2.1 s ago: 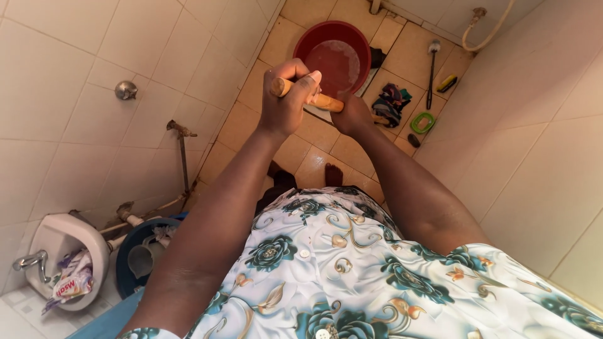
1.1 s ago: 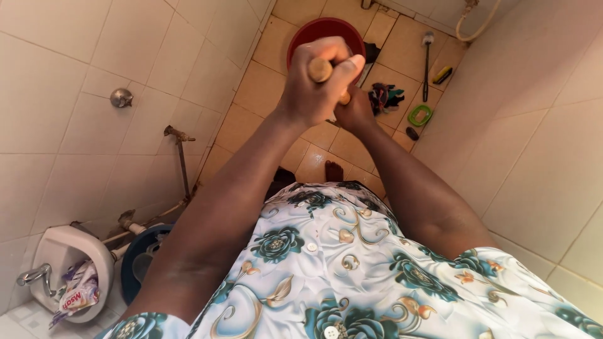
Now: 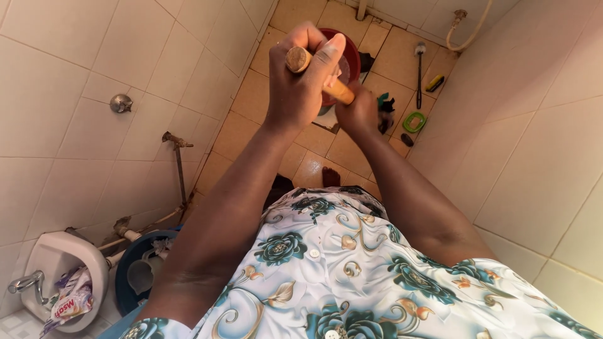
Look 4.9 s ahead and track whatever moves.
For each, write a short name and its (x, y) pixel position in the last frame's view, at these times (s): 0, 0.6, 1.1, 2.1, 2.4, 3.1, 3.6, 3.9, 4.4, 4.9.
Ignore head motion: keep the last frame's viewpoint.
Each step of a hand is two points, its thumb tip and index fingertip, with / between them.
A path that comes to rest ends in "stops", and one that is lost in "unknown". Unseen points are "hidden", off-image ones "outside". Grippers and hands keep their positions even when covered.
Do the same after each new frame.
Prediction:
wooden-handled rag mop: (344, 94) (368, 68) (342, 102) (341, 113) (335, 110) (329, 116) (336, 120) stops
left hand: (337, 41)/(321, 69) (378, 76)/(350, 93) (335, 73)/(322, 92) (345, 78)/(329, 97) (337, 73)/(318, 93) (334, 87)/(318, 106) (334, 86)/(319, 103) (351, 88)/(330, 102) (331, 74)/(317, 93) (329, 74)/(316, 92)
right hand: (338, 102)/(336, 95) (360, 58)/(364, 63) (336, 103)/(339, 100) (330, 113)/(331, 107) (327, 112)/(328, 107) (319, 117)/(321, 113) (329, 120)/(332, 122) (321, 115)/(325, 111) (326, 117)/(329, 118) (327, 116)/(330, 117)

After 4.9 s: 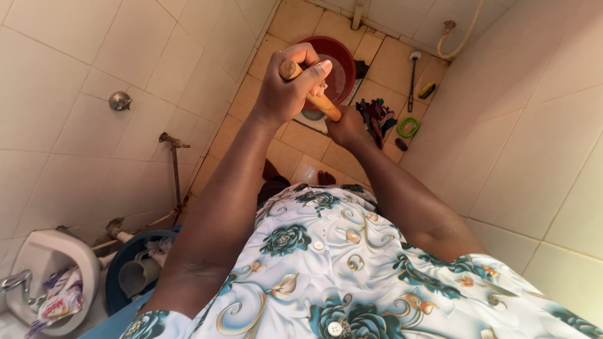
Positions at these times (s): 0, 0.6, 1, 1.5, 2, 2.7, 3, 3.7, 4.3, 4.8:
wooden-handled rag mop: (333, 113) (332, 115) (332, 117) (327, 120) (327, 120) (333, 121) (328, 121) (333, 122) (338, 120) (339, 126)
left hand: (328, 66)/(315, 84) (348, 74)/(333, 91) (326, 66)/(311, 85) (317, 67)/(306, 85) (319, 71)/(309, 87) (330, 75)/(325, 89) (304, 54)/(301, 85) (325, 51)/(316, 84) (333, 42)/(319, 83) (327, 53)/(315, 90)
right hand: (325, 116)/(328, 117) (323, 122)/(325, 123) (322, 126)/(329, 125) (329, 131)/(330, 114) (321, 129)/(326, 122) (321, 137)/(324, 120) (319, 128)/(326, 131) (327, 125)/(332, 131) (327, 123)/(330, 123) (331, 127)/(340, 133)

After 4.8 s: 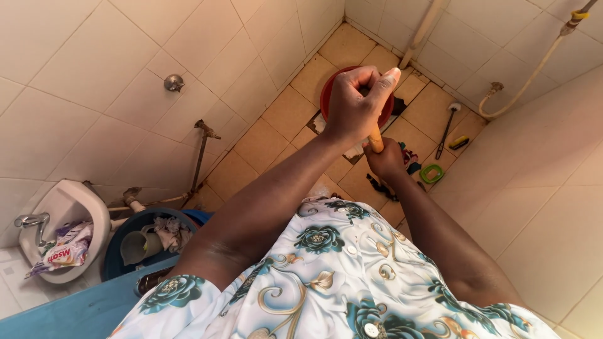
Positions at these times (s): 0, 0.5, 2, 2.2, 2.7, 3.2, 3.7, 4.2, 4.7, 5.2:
wooden-handled rag mop: (376, 144) (372, 145) (377, 145) (378, 142) (378, 141) (389, 132) (401, 124) (402, 120) (401, 116) (393, 137)
left hand: (394, 71)/(372, 102) (398, 78)/(375, 106) (394, 70)/(371, 96) (400, 66)/(374, 95) (402, 63)/(378, 89) (449, 57)/(411, 83) (454, 46)/(417, 70) (451, 36)/(420, 63) (477, 47)/(439, 68) (438, 62)/(407, 86)
right hand: (362, 144)/(369, 152) (359, 147)/(364, 154) (364, 148)/(368, 151) (366, 144)/(369, 148) (360, 144)/(365, 145) (361, 130)/(364, 136) (375, 131)/(377, 129) (374, 127)/(375, 132) (373, 121)/(373, 126) (368, 142)/(371, 145)

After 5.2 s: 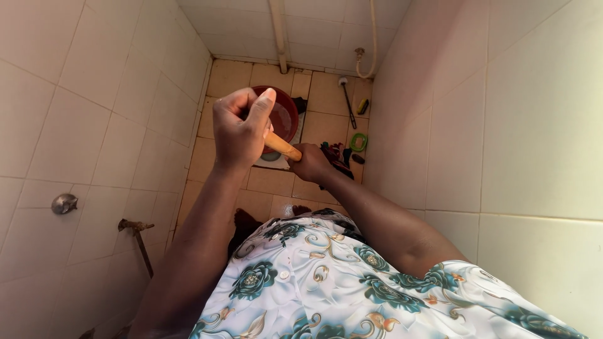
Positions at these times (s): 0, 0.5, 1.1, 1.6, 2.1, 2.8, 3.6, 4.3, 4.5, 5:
wooden-handled rag mop: (292, 153) (284, 166) (287, 168) (287, 162) (286, 161) (290, 164) (289, 192) (305, 195) (305, 194) (310, 192)
left hand: (267, 90)/(255, 122) (254, 109)/(242, 139) (254, 113)/(244, 142) (279, 104)/(263, 135) (249, 99)/(241, 129) (265, 115)/(252, 144) (259, 155)/(251, 182) (285, 150)/(274, 179) (293, 152)/(281, 183) (281, 149)/(271, 179)
right hand: (285, 161)/(290, 161) (278, 171)/(284, 170) (282, 172)/(288, 170) (278, 164)/(288, 170) (282, 165)/(287, 165) (287, 167)/(290, 167) (287, 187)/(292, 186) (298, 191)/(302, 187) (297, 188)/(300, 183) (303, 190)/(302, 185)

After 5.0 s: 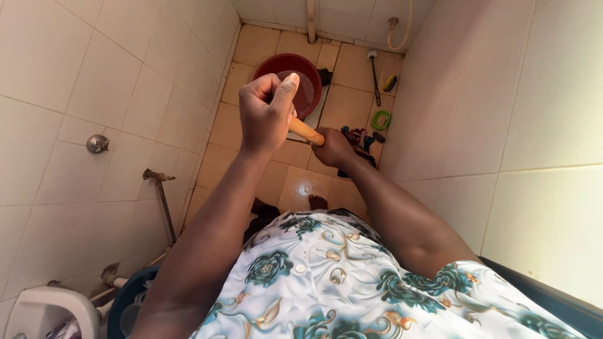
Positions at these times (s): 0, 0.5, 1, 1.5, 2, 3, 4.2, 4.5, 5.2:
wooden-handled rag mop: (316, 138) (311, 132) (314, 126) (312, 136) (317, 140) (305, 133) (329, 133) (332, 136) (324, 136)
left hand: (291, 74)/(278, 105) (310, 67)/(290, 98) (325, 56)/(299, 89) (300, 60)/(288, 91) (339, 79)/(313, 107) (322, 65)/(303, 95) (324, 88)/(308, 116) (327, 98)/(307, 126) (313, 91)/(297, 119)
right hand: (310, 144)/(309, 140) (302, 138)/(305, 137) (305, 127)/(307, 130) (304, 141)/(309, 141) (290, 128)/(296, 128) (287, 135)/(292, 132) (328, 138)/(329, 133) (330, 139)/(329, 137) (323, 141)/(322, 140)

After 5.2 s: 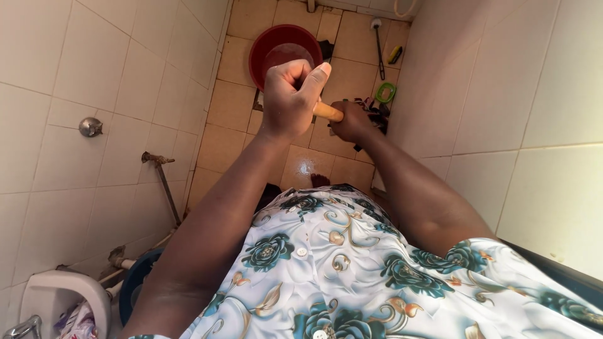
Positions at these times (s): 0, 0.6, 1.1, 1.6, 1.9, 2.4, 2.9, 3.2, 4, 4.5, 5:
wooden-handled rag mop: (334, 115) (331, 115) (332, 120) (335, 119) (347, 118) (338, 107) (323, 124) (330, 103) (331, 92) (345, 62) (337, 93)
left hand: (325, 64)/(309, 95) (305, 56)/(293, 88) (321, 48)/(305, 82) (339, 48)/(316, 83) (334, 50)/(320, 82) (307, 46)/(291, 79) (298, 48)/(285, 81) (297, 36)/(283, 69) (333, 32)/(305, 75) (351, 70)/(319, 101) (338, 68)/(314, 100)
right hand: (331, 122)/(331, 120) (329, 123)/(327, 121) (325, 128)/(325, 126) (325, 122)/(325, 121) (336, 125)/(334, 121) (335, 113)/(331, 110) (322, 126)/(319, 121) (328, 110)/(325, 104) (313, 91)/(311, 85) (325, 73)/(324, 76) (317, 104)/(318, 106)

